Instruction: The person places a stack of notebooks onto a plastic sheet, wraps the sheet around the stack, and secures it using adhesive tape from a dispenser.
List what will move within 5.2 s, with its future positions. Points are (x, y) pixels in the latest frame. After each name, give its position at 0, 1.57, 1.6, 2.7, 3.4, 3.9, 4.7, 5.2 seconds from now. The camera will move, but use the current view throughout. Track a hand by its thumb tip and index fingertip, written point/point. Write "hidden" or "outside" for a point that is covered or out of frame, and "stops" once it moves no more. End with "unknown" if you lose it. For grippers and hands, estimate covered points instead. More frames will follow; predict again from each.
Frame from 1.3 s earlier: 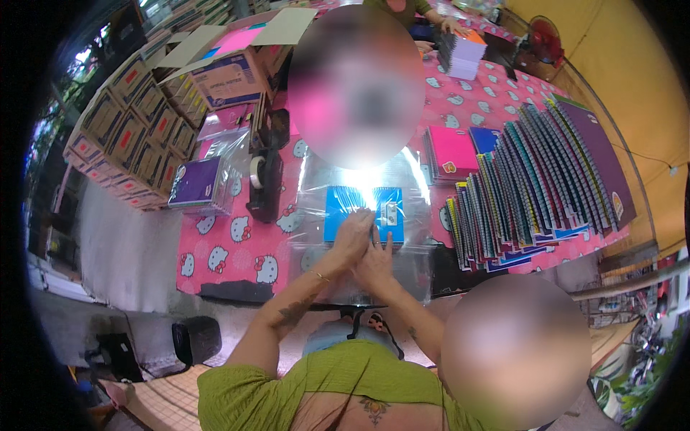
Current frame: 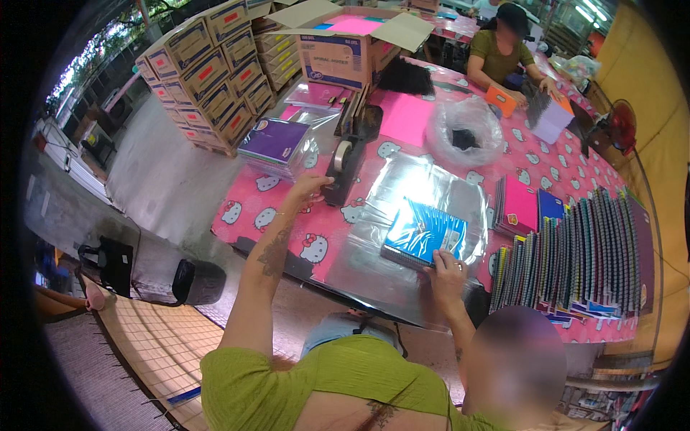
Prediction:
plastic-wrapped stack of notebooks: (424, 234) (425, 233) (423, 227) (403, 229) (422, 228) stops
left hand: (330, 177)/(330, 180) (399, 238)/(404, 218) (390, 231)/(394, 209) (322, 194)/(321, 193) (409, 183)/(415, 179) (443, 195)/(438, 150) (413, 208)/(415, 183) (412, 216)/(416, 196)
right hand: (427, 269)/(437, 252) (467, 196)/(456, 195) (473, 193)/(458, 193) (388, 203)/(398, 181) (471, 227)/(490, 204) (434, 234)/(432, 213) (435, 227)/(434, 189) (433, 217)/(435, 208)

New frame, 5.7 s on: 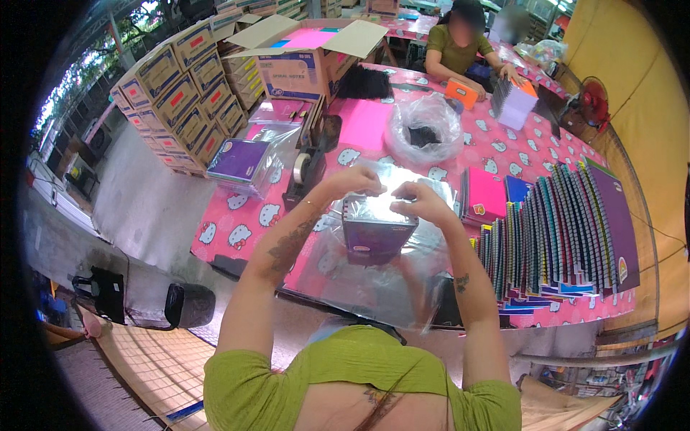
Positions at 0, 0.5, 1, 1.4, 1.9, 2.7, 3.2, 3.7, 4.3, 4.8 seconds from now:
plastic-wrapped stack of notebooks: (378, 228) (377, 228) (376, 225) (377, 224) (398, 220) (381, 237) (355, 245) (366, 241) (376, 246) (385, 242)
left hand: (384, 188)/(379, 191) (290, 188)/(292, 190) (366, 188)/(362, 181) (377, 196)/(379, 198) (395, 224)/(389, 196) (300, 177)/(302, 169) (283, 208)/(283, 209) (361, 196)/(370, 184) (399, 210)/(404, 208) (398, 216)/(400, 173)
right hand: (393, 207)/(394, 196) (396, 205)/(397, 197) (396, 205)/(397, 194) (392, 205)/(399, 186) (367, 254)/(338, 249) (431, 207)/(438, 186) (353, 222)/(360, 204) (355, 222)/(367, 202) (388, 266)/(387, 236) (418, 222)/(417, 202)

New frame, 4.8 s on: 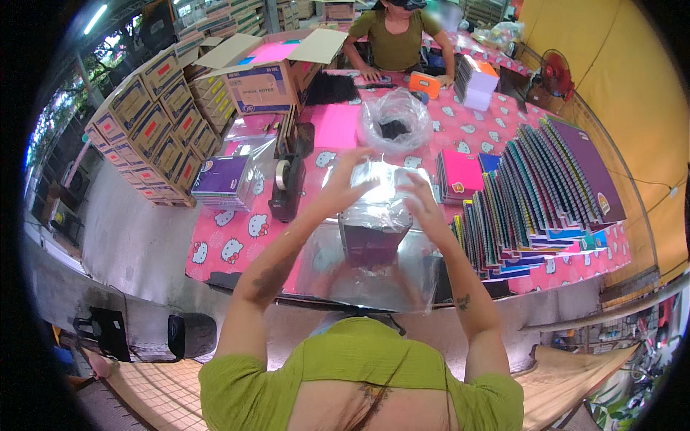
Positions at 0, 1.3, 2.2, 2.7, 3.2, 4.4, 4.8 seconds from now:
plastic-wrapped stack of notebooks: (374, 228) (372, 238) (373, 225) (375, 226) (369, 227) (228, 167) (219, 165)
left hand: (382, 200)/(377, 161) (362, 239)/(371, 213) (288, 181)/(285, 180) (269, 209)/(265, 211) (366, 205)/(371, 207) (217, 164)/(217, 179) (338, 109)/(324, 97)
right hand: (402, 203)/(398, 186) (391, 231)/(386, 215) (388, 204)/(389, 193) (392, 204)/(391, 191) (381, 206)/(385, 184) (644, 221)/(661, 193) (616, 162)/(596, 160)

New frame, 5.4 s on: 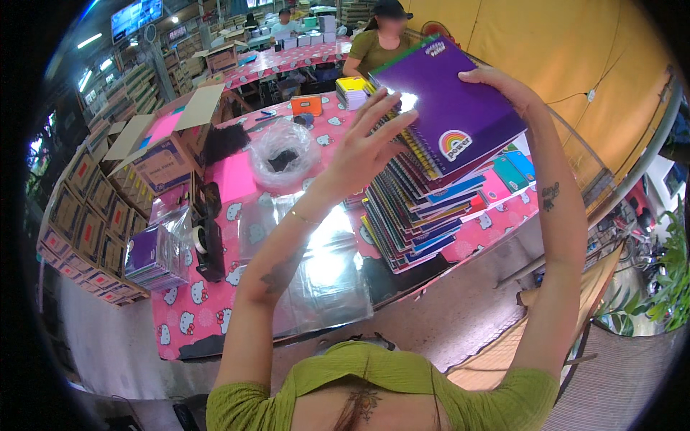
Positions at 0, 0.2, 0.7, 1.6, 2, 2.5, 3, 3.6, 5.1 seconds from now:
stack of spiral notebooks: (447, 106) (435, 99) (439, 123) (299, 198) (291, 275) (286, 280) (286, 281) (290, 278) (300, 246)
left hand: (398, 147)/(414, 114) (384, 140)/(405, 109) (399, 147)/(412, 112) (253, 202)/(217, 187) (290, 299)/(267, 270) (285, 297)/(258, 266) (282, 300)/(254, 270) (285, 297)/(264, 264) (285, 244)/(279, 255)
right hand: (462, 74)/(454, 77) (452, 66)/(444, 72) (450, 100)/(450, 84) (341, 108)/(332, 106) (304, 287)/(318, 242) (297, 291)/(311, 241) (300, 291)/(312, 248) (298, 284)/(311, 239) (325, 239)/(327, 246)

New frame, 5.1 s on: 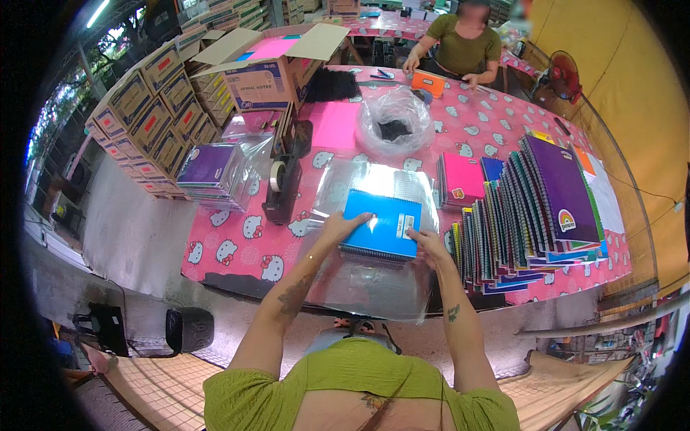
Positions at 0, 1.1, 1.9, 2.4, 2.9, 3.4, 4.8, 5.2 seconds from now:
clear plastic sheet: (372, 237) (376, 240) (378, 243) (370, 243) (373, 220) (379, 207) (372, 213) (365, 215)
left hand: (366, 218)/(352, 223) (325, 292)/(328, 287) (328, 283)/(327, 275) (305, 268)/(308, 266) (321, 209)/(323, 214) (337, 191)/(338, 188) (380, 231)/(384, 222) (377, 235)/(383, 222)
right hand: (409, 230)/(406, 237) (391, 298)/(390, 290) (391, 293)/(396, 286) (414, 301)/(409, 297) (360, 283)/(354, 265) (350, 266)/(358, 240) (350, 263)/(361, 238) (382, 203)/(380, 198)

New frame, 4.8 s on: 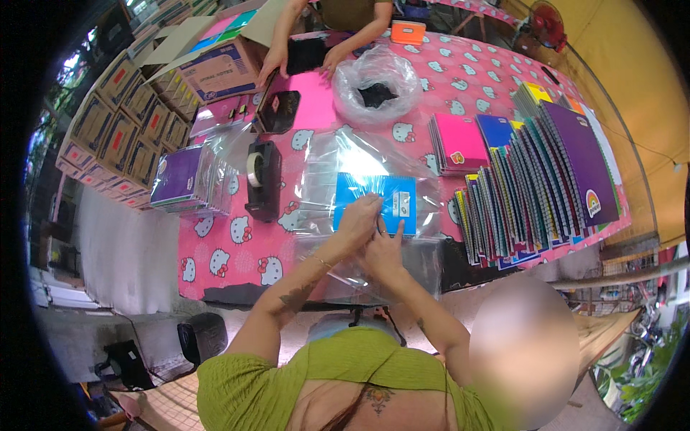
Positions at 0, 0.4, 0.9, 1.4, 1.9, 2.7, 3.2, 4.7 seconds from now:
stack of spiral notebooks: (375, 205) (367, 206) (371, 206) (371, 207) (371, 209) (383, 208) (380, 202) (331, 348)
clear plastic sheet: (369, 199) (361, 206) (366, 213) (359, 213) (358, 214) (393, 212) (384, 206) (330, 345)
left hand: (377, 210)/(380, 200) (374, 215)/(379, 199) (375, 212)/(378, 200) (267, 208)/(259, 201) (252, 220)/(252, 223) (377, 213)/(357, 213) (366, 229)/(365, 212) (236, 225)/(232, 223)
right hand: (351, 249)/(358, 221) (375, 180)/(372, 175) (390, 231)/(397, 198) (387, 239)/(387, 210) (389, 240)/(389, 211) (380, 230)/(384, 204) (386, 151)/(386, 161) outside

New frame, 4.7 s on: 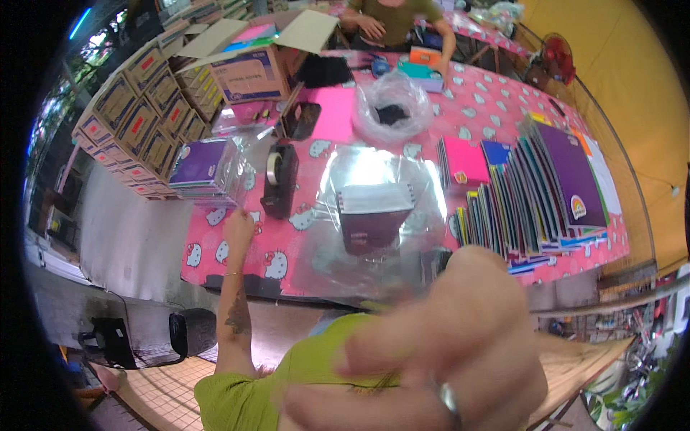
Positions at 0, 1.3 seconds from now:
left hand: (249, 216)/(247, 213) (377, 192)/(381, 180)
right hand: (439, 407)/(415, 412) (392, 230)/(380, 205)

